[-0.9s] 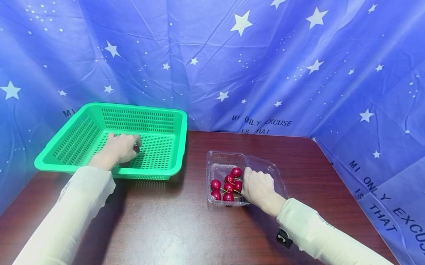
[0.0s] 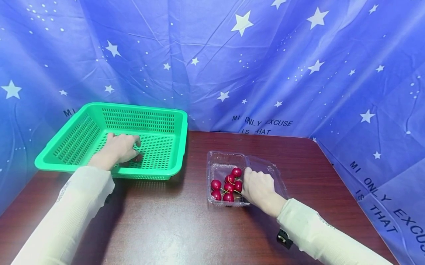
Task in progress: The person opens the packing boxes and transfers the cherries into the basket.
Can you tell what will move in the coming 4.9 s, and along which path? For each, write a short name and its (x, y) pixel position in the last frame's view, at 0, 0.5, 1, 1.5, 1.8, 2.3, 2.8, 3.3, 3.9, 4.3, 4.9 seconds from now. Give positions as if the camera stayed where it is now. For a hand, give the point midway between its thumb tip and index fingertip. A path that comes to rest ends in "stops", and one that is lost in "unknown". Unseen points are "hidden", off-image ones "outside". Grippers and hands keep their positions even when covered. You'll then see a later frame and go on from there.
left hand: (144, 148) (148, 146) (157, 139) (168, 130) (186, 134) (211, 149) (230, 161) (235, 172) (239, 170) (242, 172) (241, 174)

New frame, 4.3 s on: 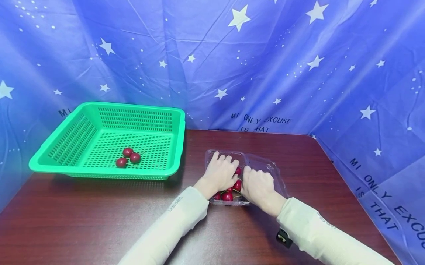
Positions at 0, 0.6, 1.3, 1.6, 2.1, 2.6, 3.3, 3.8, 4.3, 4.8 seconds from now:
left hand: (240, 171) (240, 172) (237, 173) (238, 173) (239, 172) (241, 174) (240, 172) (239, 168) (237, 162) (232, 156)

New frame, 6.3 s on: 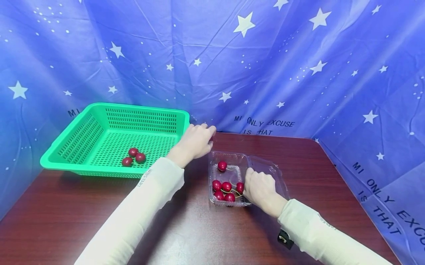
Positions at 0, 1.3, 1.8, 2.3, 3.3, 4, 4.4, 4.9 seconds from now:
red cherry: (211, 138) (166, 126) (149, 131) (133, 132) (123, 140) hidden hidden hidden
left hand: (217, 138) (171, 127) (153, 132) (137, 132) (128, 142) stops

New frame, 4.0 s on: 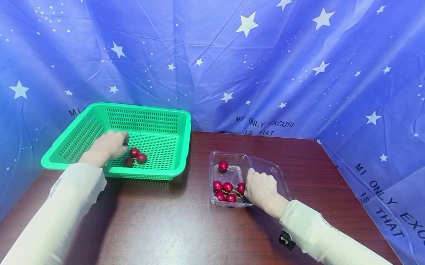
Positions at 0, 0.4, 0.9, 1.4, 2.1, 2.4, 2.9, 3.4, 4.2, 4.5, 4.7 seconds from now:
left hand: (131, 145) (130, 143) (132, 142) (142, 138) (156, 124) (174, 123) (201, 134) (218, 144) (231, 160) (233, 165) (233, 169)

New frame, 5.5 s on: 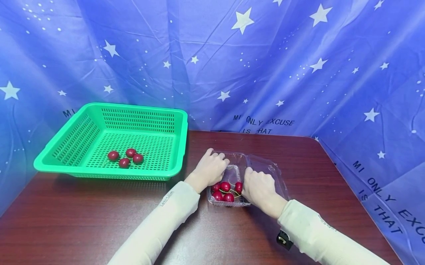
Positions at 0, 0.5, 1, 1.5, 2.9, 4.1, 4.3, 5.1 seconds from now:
red cherry: hidden hidden hidden hidden (225, 161) (218, 146) (217, 146) (193, 134)
left hand: (229, 168) (229, 170) (230, 171) (232, 174) (233, 161) (226, 146) (224, 144) (201, 135)

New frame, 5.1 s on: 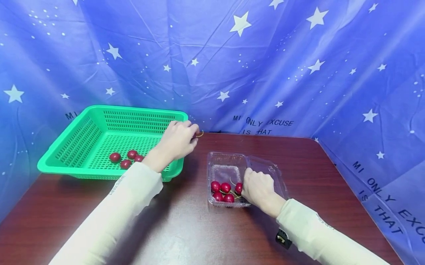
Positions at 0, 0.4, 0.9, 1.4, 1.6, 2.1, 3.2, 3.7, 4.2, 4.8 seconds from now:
red cherry: (194, 135) (183, 132) (163, 125) (142, 125) (139, 126) (133, 133) (128, 147) (127, 150) (129, 151) hidden
left hand: (201, 136) (189, 132) (171, 124) (149, 125) (144, 127) (136, 137) (132, 148) (135, 144) (139, 141) (150, 135)

